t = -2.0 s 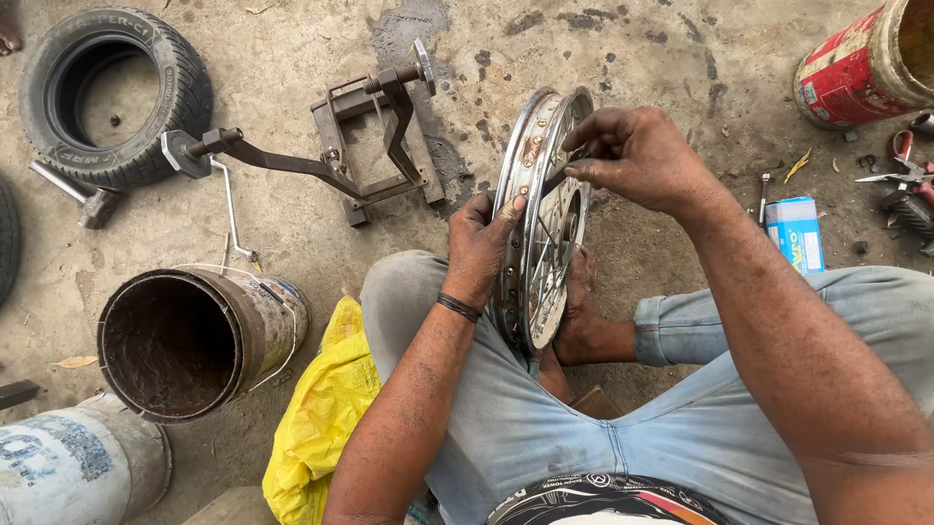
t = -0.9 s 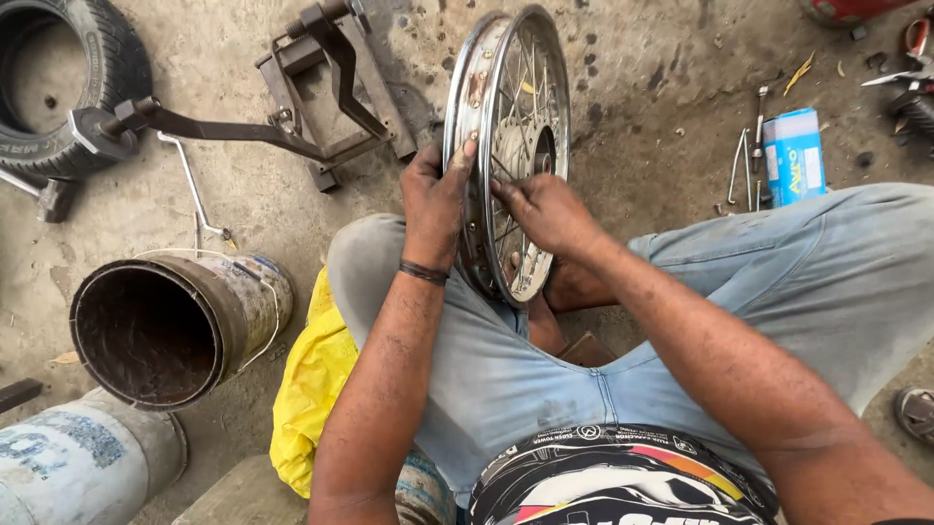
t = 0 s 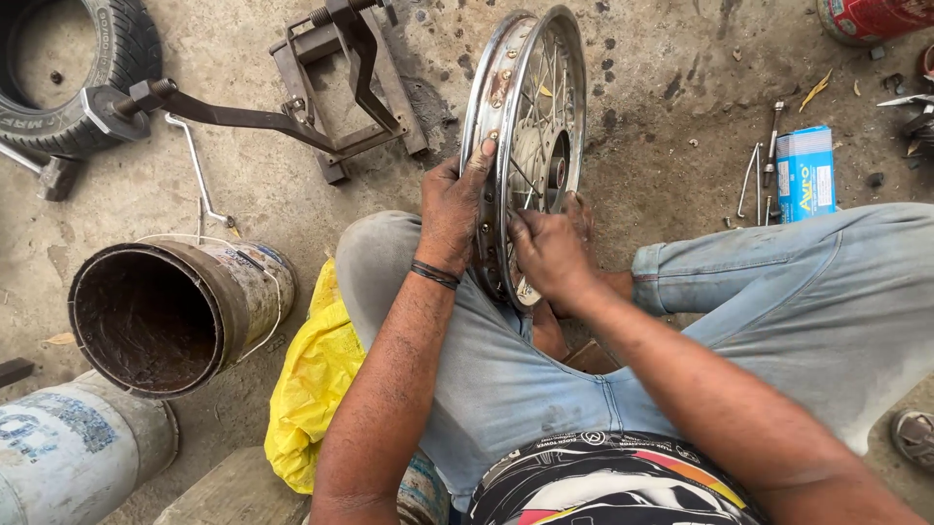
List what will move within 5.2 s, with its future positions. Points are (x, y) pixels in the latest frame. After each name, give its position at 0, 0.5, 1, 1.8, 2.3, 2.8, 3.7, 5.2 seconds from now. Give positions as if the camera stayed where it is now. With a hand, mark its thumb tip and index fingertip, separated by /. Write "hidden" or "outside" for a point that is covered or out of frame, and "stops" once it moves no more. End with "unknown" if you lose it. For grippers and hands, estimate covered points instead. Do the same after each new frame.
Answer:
chrome spoked wheel rim: (522, 157) (530, 162) (523, 162) (512, 175) (507, 165) (493, 173) (529, 177) (526, 178)
small flat metal spoke wrench: (527, 184) (531, 182) (551, 177) (584, 168) (528, 155) (526, 148) (524, 175) (506, 167)
left hand: (492, 146)/(500, 167) (500, 149)/(508, 167) (500, 149)/(511, 171) (494, 137)/(510, 153) (480, 123)/(490, 139) (483, 159)/(472, 142) (485, 178)/(495, 144) (488, 147)/(481, 138)
right hand: (497, 207)/(512, 232) (524, 201)/(558, 214) (542, 176)/(553, 160) (570, 196)/(560, 183) (495, 176)/(494, 161) (495, 170)/(493, 157) (494, 188)/(495, 174) (486, 184)/(482, 175)

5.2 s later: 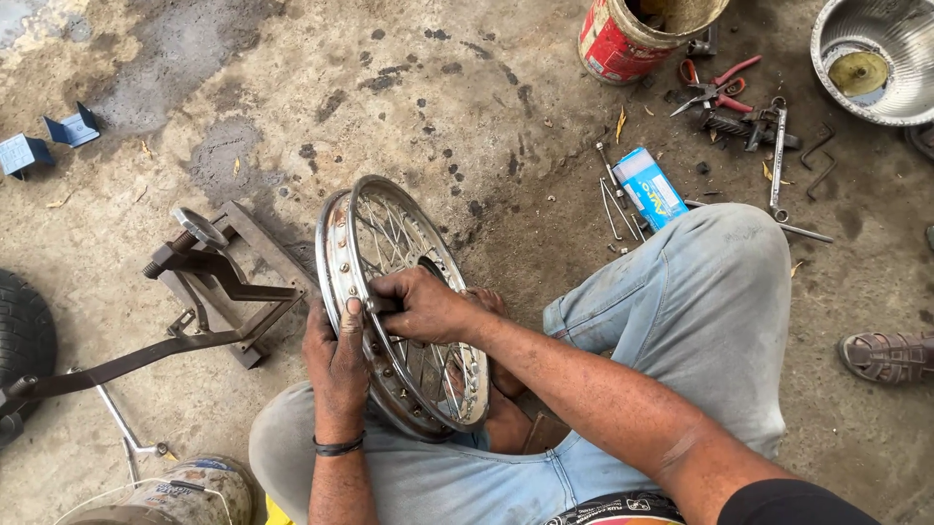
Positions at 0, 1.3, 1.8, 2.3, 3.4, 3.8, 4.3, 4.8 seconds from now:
chrome spoked wheel rim: (403, 309) (399, 306) (407, 308) (405, 307) (379, 314) (383, 321) (380, 328) (387, 319)
small flat metal spoke wrench: (385, 303) (390, 299) (387, 295) (386, 296) (420, 333) (393, 279) hidden hidden
left hand: (354, 302)/(352, 291) (345, 299)/(358, 293) (351, 295)/(358, 290) (348, 294)/(356, 293) (350, 309)/(370, 309) (356, 306)/(376, 304) (356, 308)/(380, 303) (363, 300)/(387, 298)
right hand: (372, 327)/(368, 319) (374, 320)/(368, 308) (375, 316)/(368, 304) (369, 319)/(363, 306) (410, 318)/(419, 324) (382, 261)/(378, 261) (364, 264)/(362, 260) (381, 256)/(374, 256)

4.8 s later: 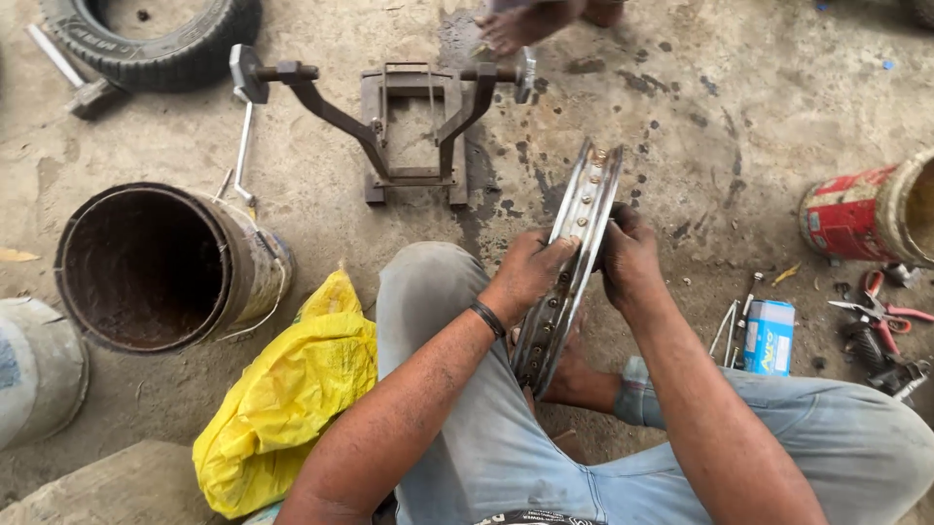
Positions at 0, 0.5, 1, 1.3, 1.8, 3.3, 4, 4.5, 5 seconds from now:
chrome spoked wheel rim: (566, 270) (567, 276) (564, 279) (562, 272) (571, 271) (582, 252) (583, 257) (594, 248) (594, 250)
small flat metal spoke wrench: hidden hidden hidden (579, 305) (587, 302) hidden hidden (610, 276) (623, 284)
left hand: (570, 240)/(575, 253) (573, 239)/(575, 254) (570, 244)/(575, 261) (568, 242)/(568, 264) (578, 232)/(581, 254) (591, 232)/(586, 250) (590, 235)/(592, 254) (599, 234)/(578, 241) (599, 242)/(597, 271)
right hand: (604, 219)/(598, 214) (608, 217)/(604, 212) (607, 236)/(601, 232) (593, 315)/(596, 311) (602, 304)/(602, 301) (617, 208)/(607, 208) (622, 210)/(614, 229) (620, 272)/(611, 267) (615, 276)/(611, 273)

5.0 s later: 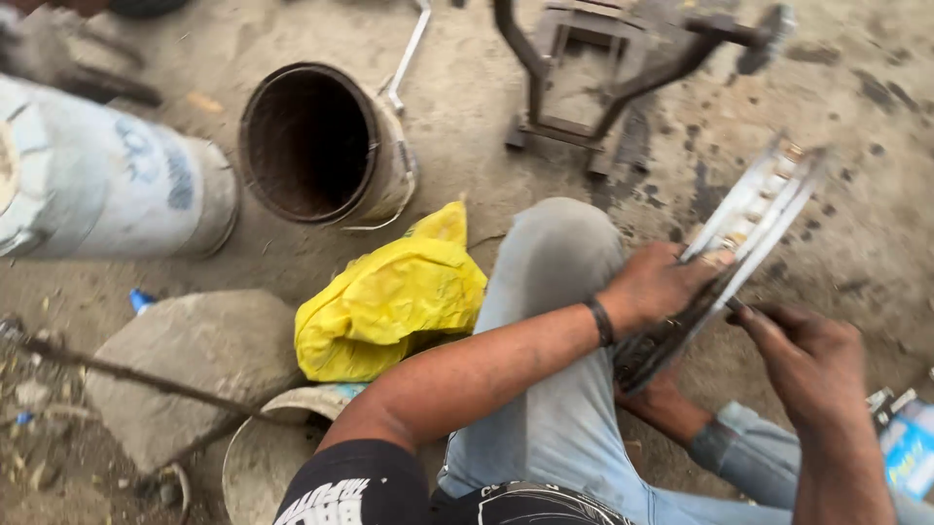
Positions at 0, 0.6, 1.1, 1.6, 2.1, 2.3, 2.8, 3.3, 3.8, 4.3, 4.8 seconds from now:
chrome spoked wheel rim: (718, 265) (710, 249) (712, 251) (710, 251) (716, 262) (714, 257) (711, 257) (716, 257) (715, 263) (722, 289) (702, 273)
small flat metal spoke wrench: (740, 311) (735, 293) (749, 271) (750, 293) (754, 301) (742, 313) (745, 295) (758, 286) (721, 327) (739, 306) (756, 287)
left hand: (729, 258)/(713, 288) (725, 239)/(694, 244) (724, 243)/(687, 247) (722, 241)/(702, 267) (733, 257)/(716, 280) (728, 246)/(713, 278) (726, 246)/(712, 282) (729, 249)/(719, 275) (719, 264)/(720, 285) (738, 276)/(738, 283) (720, 265)/(717, 286)
right hand: (734, 300)/(728, 295) (728, 292)/(733, 281) (707, 262)/(713, 257) (755, 309)/(760, 286) (761, 298)/(755, 293) (769, 313)/(771, 312) (762, 296)/(759, 287) (772, 276)/(775, 274) (736, 340)/(716, 376) (793, 240)/(770, 256) (782, 263)/(769, 284)

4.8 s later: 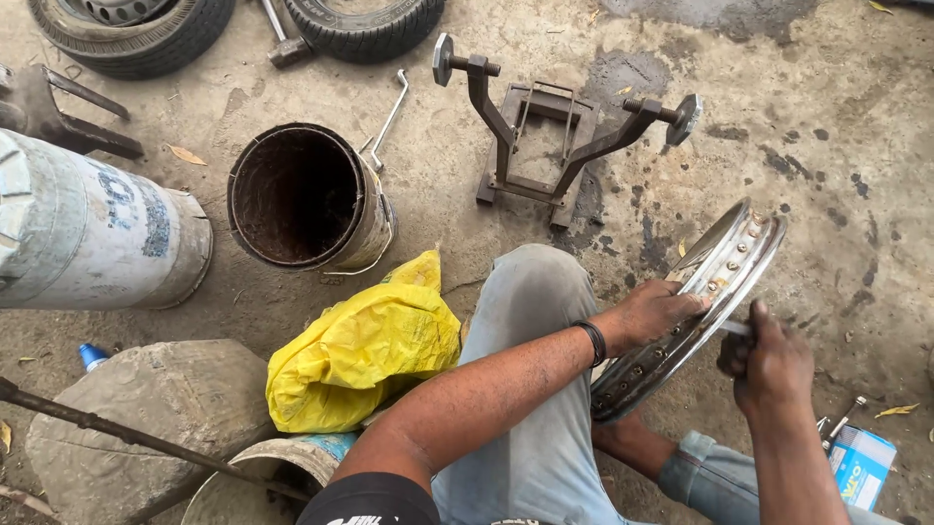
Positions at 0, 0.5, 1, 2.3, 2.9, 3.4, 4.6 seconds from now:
chrome spoked wheel rim: (689, 312) (697, 312) (697, 296) (686, 293) (703, 300) (703, 295) (713, 299)
small flat metal spoke wrench: (737, 330) (719, 363) (693, 357) (721, 329) (738, 333) (710, 351) (714, 350)
left hand: (705, 306)/(702, 326) (711, 297)/(702, 324) (707, 292)/(698, 317) (703, 287)/(698, 313) (715, 291)/(705, 318) (710, 284)/(702, 310) (712, 284)/(701, 312)
right hand: (761, 309)/(749, 328) (730, 364)/(730, 407) (693, 372)/(680, 406) (744, 316)/(740, 352) (763, 311)/(756, 350) (720, 356)/(715, 396) (731, 355)/(718, 388)

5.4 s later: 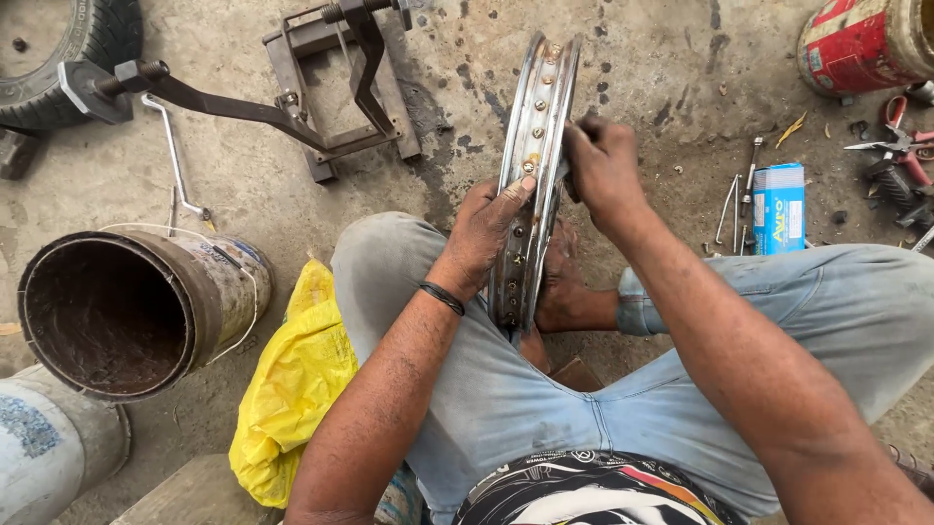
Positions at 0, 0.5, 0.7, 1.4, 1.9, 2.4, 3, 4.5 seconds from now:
chrome spoked wheel rim: (533, 187) (528, 195) (518, 192) (521, 210) (521, 195) (516, 180) (529, 162) (519, 177)
small flat metal spoke wrench: (565, 169) (563, 169) (559, 211) hidden hidden (550, 196) stops
left hand: (524, 183)/(537, 197) (522, 182)/(535, 201) (508, 181)/(523, 199) (511, 189)/(522, 209) (498, 180)/(522, 186) (493, 167)/(510, 188) (506, 160)/(525, 177) (509, 165)/(529, 191)
right hand: (568, 138)/(559, 163) (576, 137)/(577, 165) (563, 197)/(552, 227) (550, 275)/(544, 296) (537, 256)/(531, 271) (564, 161)/(552, 202) (570, 151)/(558, 180) (574, 167)/(573, 200)

